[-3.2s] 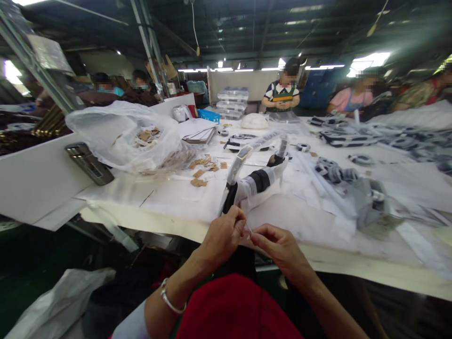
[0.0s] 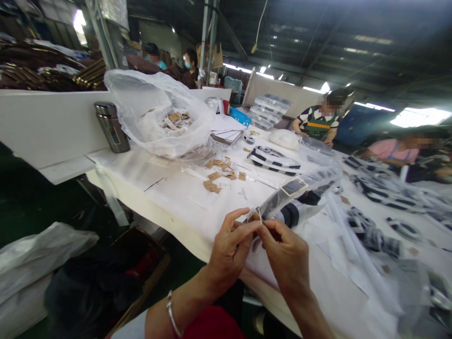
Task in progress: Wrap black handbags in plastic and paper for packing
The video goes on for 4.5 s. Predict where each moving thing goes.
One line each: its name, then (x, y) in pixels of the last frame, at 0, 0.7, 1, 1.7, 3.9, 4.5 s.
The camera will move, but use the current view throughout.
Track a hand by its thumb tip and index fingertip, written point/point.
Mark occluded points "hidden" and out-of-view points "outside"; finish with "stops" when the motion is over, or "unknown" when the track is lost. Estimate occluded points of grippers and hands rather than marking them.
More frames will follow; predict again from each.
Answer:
black handbag with white paper bands: (284, 216) (284, 216) (284, 216) (284, 216) (276, 209) (278, 211)
brown and white hang tag bundle: (254, 224) (247, 224) (244, 225) (229, 223) hidden hidden
left hand: (250, 236)/(262, 225) (247, 226)/(249, 233) (238, 222)/(236, 229) (225, 225)/(218, 226) (344, 233)/(334, 205) (321, 227)/(324, 214)
right hand: (258, 222)/(257, 228) (257, 229)/(253, 212) (259, 225)/(253, 211) (285, 229)/(282, 214) (317, 265)/(314, 254) (319, 266)/(316, 253)

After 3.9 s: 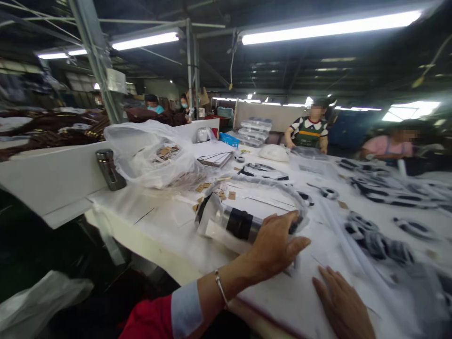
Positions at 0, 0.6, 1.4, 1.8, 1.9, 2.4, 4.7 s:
black handbag with white paper bands: (244, 224) (249, 226) (260, 227) (258, 219) (256, 212) (274, 195) hidden
left hand: (311, 241)/(302, 213) (301, 239)/(301, 224) (298, 246)/(296, 218) (298, 166)/(298, 171) (289, 151)/(290, 157) (259, 164)/(267, 168) unknown
right hand: (323, 289)/(320, 276) (323, 290)/(320, 273) (319, 278)/(323, 266) (319, 278)/(323, 266) (320, 278)/(323, 266) (319, 280)/(323, 268) (369, 243)/(384, 238)

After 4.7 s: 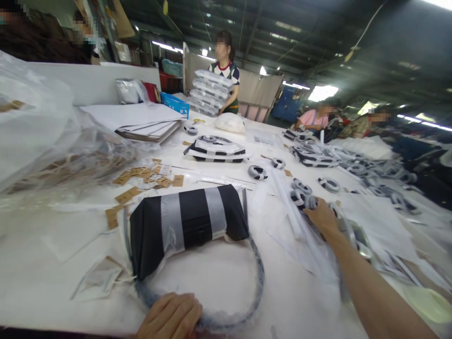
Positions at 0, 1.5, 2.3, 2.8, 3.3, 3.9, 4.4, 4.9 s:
coiled wrapped shoulder strap: (311, 203) (199, 283) (206, 280) (204, 277) (202, 281) (200, 292) stops
narrow brown and white paper strip: hidden hidden hidden hidden (297, 239) outside outside outside
right hand: (306, 207)/(315, 200) (211, 313)/(198, 300) (244, 278)/(241, 277) (278, 239)/(272, 239) (287, 221)/(286, 226) outside outside outside

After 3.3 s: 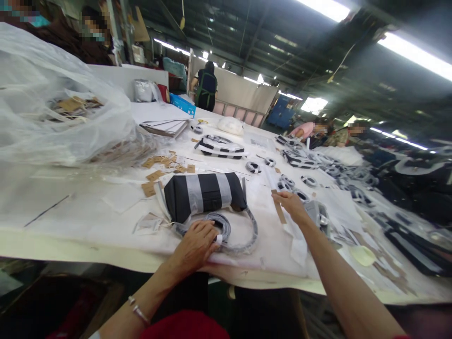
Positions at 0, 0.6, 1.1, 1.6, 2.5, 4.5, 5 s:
narrow brown and white paper strip: (279, 208) (245, 282) (239, 314) (249, 288) (224, 303) hidden (226, 266)
left hand: (216, 244)/(218, 237) (244, 278)/(251, 280) (252, 308)/(251, 307) (249, 306)/(249, 306) (227, 282)/(226, 288) (216, 248)/(221, 235) (218, 249)/(224, 236)
right hand: (273, 196)/(273, 201) (251, 264)/(246, 267) (244, 296)/(240, 275) (247, 292)/(240, 274) (265, 250)/(260, 243) (214, 241)/(215, 234) (219, 239)/(217, 231)

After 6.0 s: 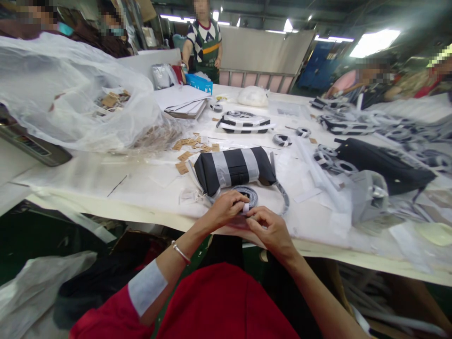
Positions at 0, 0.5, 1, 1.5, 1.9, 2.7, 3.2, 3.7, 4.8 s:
left hand: (244, 204)/(251, 204) (244, 201)/(247, 192) (243, 205)/(248, 198) (244, 207)/(248, 200) (239, 214)/(246, 212) (244, 217)/(244, 210) (243, 216)/(244, 211) (241, 217)/(246, 209) (242, 212)/(244, 207)
right hand: (249, 219)/(253, 230) (246, 219)/(241, 221) (247, 210)/(246, 208) (243, 213)/(243, 205) (241, 206)/(245, 204) (244, 204)/(244, 204) (247, 209)/(245, 210) (248, 219)/(242, 220) unknown

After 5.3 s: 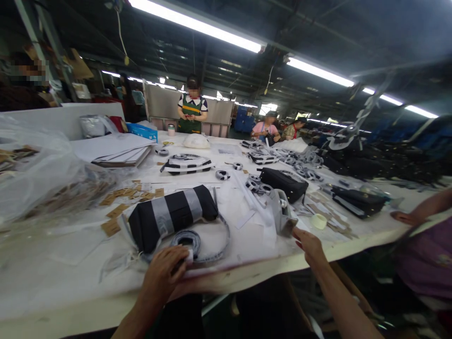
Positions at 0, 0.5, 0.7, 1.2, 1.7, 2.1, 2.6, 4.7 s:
small piece of clear tape: (292, 229) (247, 259) (197, 277) (190, 268) (190, 264) hidden hidden hidden
left hand: (187, 261)/(189, 254) (188, 262)/(191, 256) (187, 264)/(191, 257) (188, 263)/(191, 258) (188, 262)/(190, 257) (186, 262)/(186, 250) (182, 270)/(186, 254) unknown
right hand: (295, 227)/(295, 232) (246, 260)/(248, 248) (197, 274)/(207, 249) (187, 265)/(198, 265) (187, 262)/(197, 268) (191, 264)/(189, 253) (193, 262)/(191, 251) unknown

